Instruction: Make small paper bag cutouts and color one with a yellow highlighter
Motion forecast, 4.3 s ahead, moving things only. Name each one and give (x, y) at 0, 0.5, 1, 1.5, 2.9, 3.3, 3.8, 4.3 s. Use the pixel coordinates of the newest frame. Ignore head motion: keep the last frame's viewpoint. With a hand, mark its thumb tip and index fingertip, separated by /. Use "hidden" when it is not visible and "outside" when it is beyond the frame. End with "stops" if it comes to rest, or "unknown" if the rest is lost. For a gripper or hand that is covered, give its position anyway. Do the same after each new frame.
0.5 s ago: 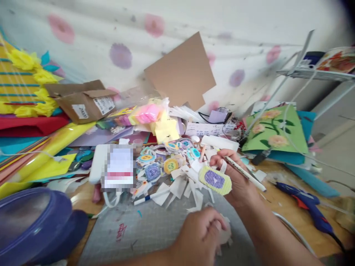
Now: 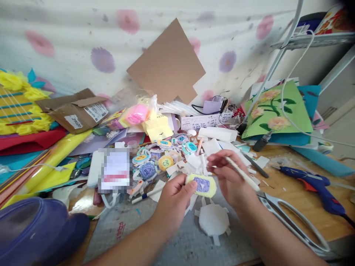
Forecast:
yellow highlighter with white barrel: (242, 173) (227, 189) (251, 218) (283, 217) (252, 223) (254, 224) (252, 223) (259, 219)
yellow and purple paper bag cutout: (201, 185) (193, 182) (137, 232) (131, 238) (142, 235) stops
left hand: (197, 180)/(193, 191) (191, 179)/(186, 193) (135, 226)/(123, 256) (136, 243)/(136, 224) (214, 242)/(205, 218) stops
right hand: (214, 170)/(219, 160) (216, 172)/(213, 174) (234, 200)/(229, 192) (259, 200)/(240, 190) (224, 215)/(227, 224) (224, 217)/(229, 230) (224, 214)/(226, 222) (231, 208)/(236, 219)

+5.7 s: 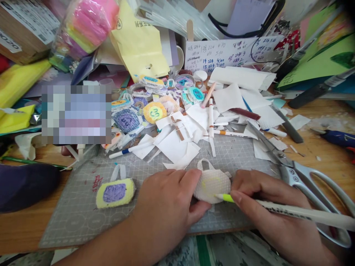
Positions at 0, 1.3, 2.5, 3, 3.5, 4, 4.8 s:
yellow highlighter with white barrel: (286, 211) (275, 205) (275, 204) (282, 202) (279, 199) (286, 199) (286, 201)
right hand: (234, 190)/(245, 210) (225, 187)/(230, 200) (227, 185)/(237, 201) (231, 183)/(243, 201) (230, 182)/(237, 196) (235, 177)/(243, 193) (237, 180)/(245, 197)

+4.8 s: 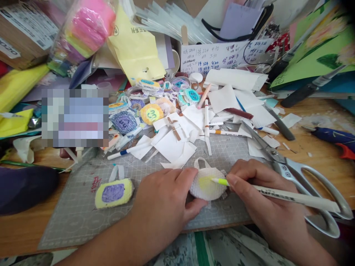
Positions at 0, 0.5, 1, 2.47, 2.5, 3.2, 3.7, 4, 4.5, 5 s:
yellow highlighter with white barrel: (275, 194) (279, 192) (283, 201) (267, 204) (263, 204) (274, 199) (266, 198) (283, 191) (282, 190) (280, 200)
right hand: (230, 177)/(238, 192) (234, 174)/(243, 189) (232, 179)/(243, 197) (223, 185)/(228, 195) (221, 185)/(225, 196) (228, 177)/(234, 187) (222, 178)/(228, 189) (233, 172)/(241, 184) (233, 171)/(243, 188) (231, 184)/(242, 201)

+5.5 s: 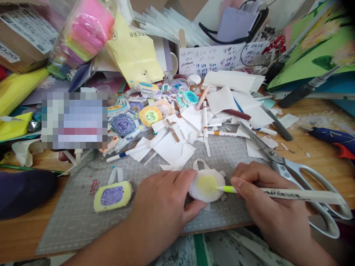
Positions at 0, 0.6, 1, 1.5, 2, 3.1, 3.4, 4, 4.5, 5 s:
yellow highlighter with white barrel: (278, 194) (279, 198) (271, 199) (254, 199) (272, 206) (252, 209) (267, 204) (265, 212) (274, 217) hidden
left hand: (198, 201)/(195, 177) (197, 202)/(194, 178) (198, 202)/(194, 179) (199, 202)/(193, 181) (199, 202)/(194, 180) (200, 203)/(194, 182) (201, 203)/(194, 181) (200, 201)/(194, 181) (200, 202)/(193, 179) (183, 218)/(194, 212)
right hand: (233, 177)/(244, 196) (233, 178)/(240, 192) (227, 177)/(235, 193) (216, 183)/(222, 195) (227, 188)/(243, 208) (216, 187)/(220, 202) (226, 179)/(232, 192) (223, 187)/(229, 203) (223, 191)/(235, 210) outside/(334, 231)

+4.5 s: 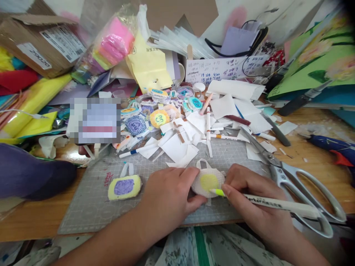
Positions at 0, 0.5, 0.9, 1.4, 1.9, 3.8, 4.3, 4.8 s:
yellow highlighter with white barrel: (264, 202) outside hidden outside (308, 256) (276, 204) stops
white paper bag cutout with tabs: (209, 183) (208, 183) (208, 183) (208, 183) (208, 183) outside outside outside
large silver scissors: (273, 161) (273, 161) (273, 161) (273, 161) (273, 161) hidden hidden (249, 243)
white highlighter cap: hidden (186, 209) outside outside outside (252, 164) stops
left hand: (202, 198)/(196, 177) (188, 205)/(197, 202) outside/(207, 257) outside outside/(211, 245) outside/(190, 235) outside/(180, 231) outside/(177, 226)
right hand: (223, 186)/(234, 202) (332, 227)/(311, 213) unknown

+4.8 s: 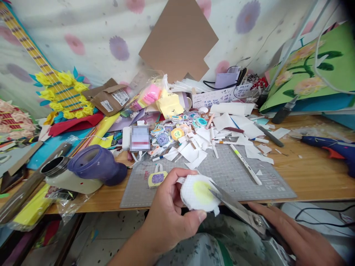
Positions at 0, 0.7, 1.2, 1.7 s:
large silver scissors: (256, 221) (249, 225) hidden hidden
right hand: (268, 251)/(251, 206) (258, 248)/(247, 211) unknown

